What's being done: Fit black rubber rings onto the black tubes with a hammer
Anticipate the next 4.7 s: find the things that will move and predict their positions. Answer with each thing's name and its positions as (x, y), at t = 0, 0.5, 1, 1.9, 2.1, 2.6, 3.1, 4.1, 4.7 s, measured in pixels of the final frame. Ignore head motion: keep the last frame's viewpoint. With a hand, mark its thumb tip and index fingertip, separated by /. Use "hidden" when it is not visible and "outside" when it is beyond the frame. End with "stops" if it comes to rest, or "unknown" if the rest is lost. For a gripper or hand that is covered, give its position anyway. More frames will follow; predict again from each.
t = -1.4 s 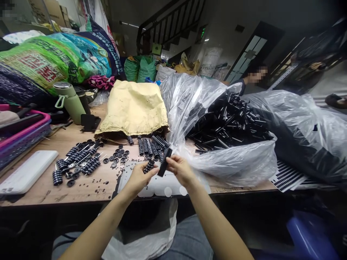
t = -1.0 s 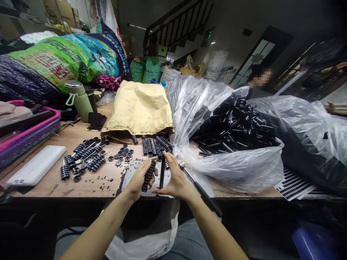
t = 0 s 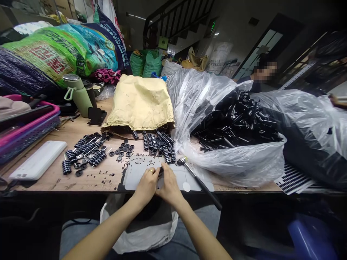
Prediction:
mallet with black handle: (197, 178) (186, 180) (154, 187) (198, 174) stops
stack of black rings: (159, 174) (151, 172) hidden hidden hidden hidden hidden hidden hidden
black plastic tube: (161, 174) (154, 171) hidden hidden hidden hidden hidden hidden hidden
stack of black rings: hidden hidden hidden hidden hidden (146, 156) (154, 157) (146, 164) (146, 179)
black plastic tube: hidden hidden hidden hidden hidden hidden (160, 160) (164, 178) (150, 178)
left hand: (156, 177)/(160, 168) (148, 175)/(158, 170) (163, 186)/(164, 169) (134, 138)/(142, 134) (136, 137)/(140, 136) (150, 147)/(151, 149) (163, 159)/(161, 160) (150, 160)/(152, 157) (152, 161)/(156, 164)
right hand: (158, 184)/(163, 163) (185, 181)/(183, 187) (156, 186)/(156, 192) (195, 171)/(199, 174) (198, 154)/(197, 155) (192, 139)/(192, 142) (166, 158)/(162, 161) (158, 191)/(169, 161) (146, 198)/(152, 159)

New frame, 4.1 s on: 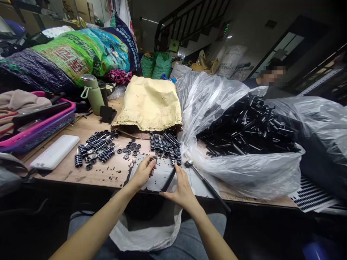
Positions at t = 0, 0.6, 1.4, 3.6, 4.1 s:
stack of black rings: (151, 165) (152, 180) (161, 176) hidden hidden
black plastic tube: (169, 180) (155, 179) (163, 175) hidden hidden
left hand: (156, 161)/(157, 158) (158, 162)/(161, 165) (157, 179)/(165, 173) (135, 131)/(134, 128) (166, 153)/(161, 155)
right hand: (162, 193)/(175, 163) (151, 198)/(159, 160) (195, 177)/(197, 177) (211, 151)/(208, 153) (168, 165)/(170, 160)

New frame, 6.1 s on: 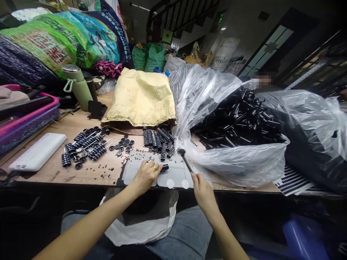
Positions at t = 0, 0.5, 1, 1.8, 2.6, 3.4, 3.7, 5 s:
mallet with black handle: (194, 177) (174, 185) (194, 176) (195, 180) (195, 180) (195, 180) (195, 180) (177, 180)
stack of black rings: (159, 169) (154, 172) (152, 205) hidden hidden hidden hidden hidden
black plastic tube: (162, 168) (152, 170) (153, 207) hidden hidden hidden hidden hidden
stack of black rings: hidden hidden hidden hidden (154, 170) (157, 177) (164, 170) (151, 166)
black plastic tube: hidden hidden hidden (194, 137) (163, 173) (160, 176) (166, 169) (150, 164)
left hand: (156, 171)/(163, 166) (169, 182)/(168, 167) (165, 153)/(163, 151) unknown
right hand: (193, 176)/(193, 182) (174, 186)/(172, 193) (192, 177)/(195, 183) (189, 146)/(188, 148) (155, 191)/(170, 154) (154, 192)/(164, 158) (165, 179)/(173, 163) (174, 177)/(171, 185)

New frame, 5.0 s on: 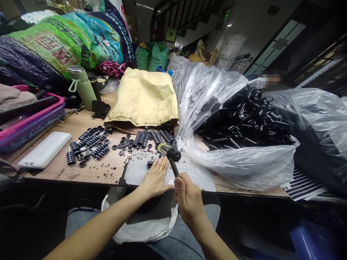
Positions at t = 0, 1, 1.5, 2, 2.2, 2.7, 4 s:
mallet with black handle: (178, 181) (202, 182) (202, 182) (202, 182) (202, 182) (202, 182) (193, 189)
stack of black rings: hidden hidden (166, 154) (162, 164) (155, 167) (158, 177) (163, 173)
black plastic tube: hidden hidden (176, 159) (168, 160) (170, 167) (161, 176) (166, 171)
left hand: (173, 182)/(169, 161) (143, 134)/(143, 129) (176, 160)/(169, 160) (166, 165)/(167, 163) (161, 157)/(164, 153) (164, 161)/(167, 159) (162, 177)/(168, 169)
right hand: (176, 178)/(172, 186) (210, 147)/(208, 149) (180, 147)/(176, 149) (173, 157)/(167, 158) (163, 180)/(175, 151) (156, 192)/(164, 158) (192, 192)/(190, 198)

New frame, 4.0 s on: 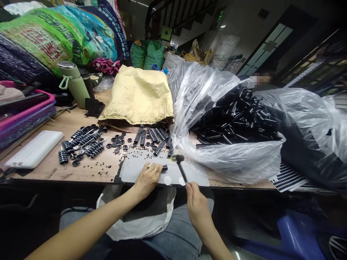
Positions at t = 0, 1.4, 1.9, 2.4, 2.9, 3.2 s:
mallet with black handle: (187, 184) (195, 176) stops
stack of black rings: hidden (156, 150) (153, 160) (151, 169) (152, 175) (160, 168)
black plastic tube: hidden (177, 146) (161, 151) (158, 172) (156, 173) (162, 168)
left hand: (158, 174)/(163, 166) (164, 151)/(162, 149) (158, 161)/(157, 164) (158, 155)/(161, 153) (159, 158)/(162, 163) (160, 171)/(164, 162)
right hand: (186, 187)/(185, 193) (179, 141)/(176, 144) (171, 150)/(162, 151) (151, 193)/(164, 154) (150, 190)/(159, 157) (157, 177)/(163, 158)

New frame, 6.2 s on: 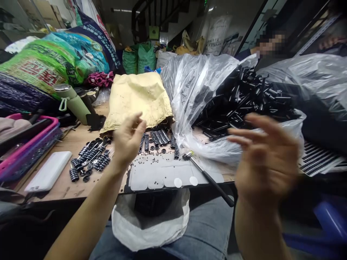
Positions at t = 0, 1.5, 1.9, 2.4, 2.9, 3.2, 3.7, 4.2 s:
stack of black rings: hidden (158, 156) (159, 152) (158, 159) (160, 168) (161, 170) (162, 173) (167, 169)
black plastic tube: hidden (176, 146) (175, 149) (174, 153) (166, 168) (166, 171) (165, 173) (170, 167)
black plastic tube: hidden (180, 144) (172, 145) (161, 146) (150, 147) stops
left hand: (147, 125)/(145, 118) (164, 148)/(163, 153) (164, 152)/(163, 153) (159, 150)/(163, 148) (163, 154)/(167, 152) (165, 156)/(167, 157) (165, 157)/(168, 161) (165, 174)/(172, 166)
right hand: (235, 144)/(239, 124) (183, 153)/(178, 151) (175, 144)/(170, 149) (167, 162)/(176, 140) (162, 190)/(165, 149) (165, 190)/(166, 152) (163, 189)/(165, 154) (188, 174)/(192, 164)

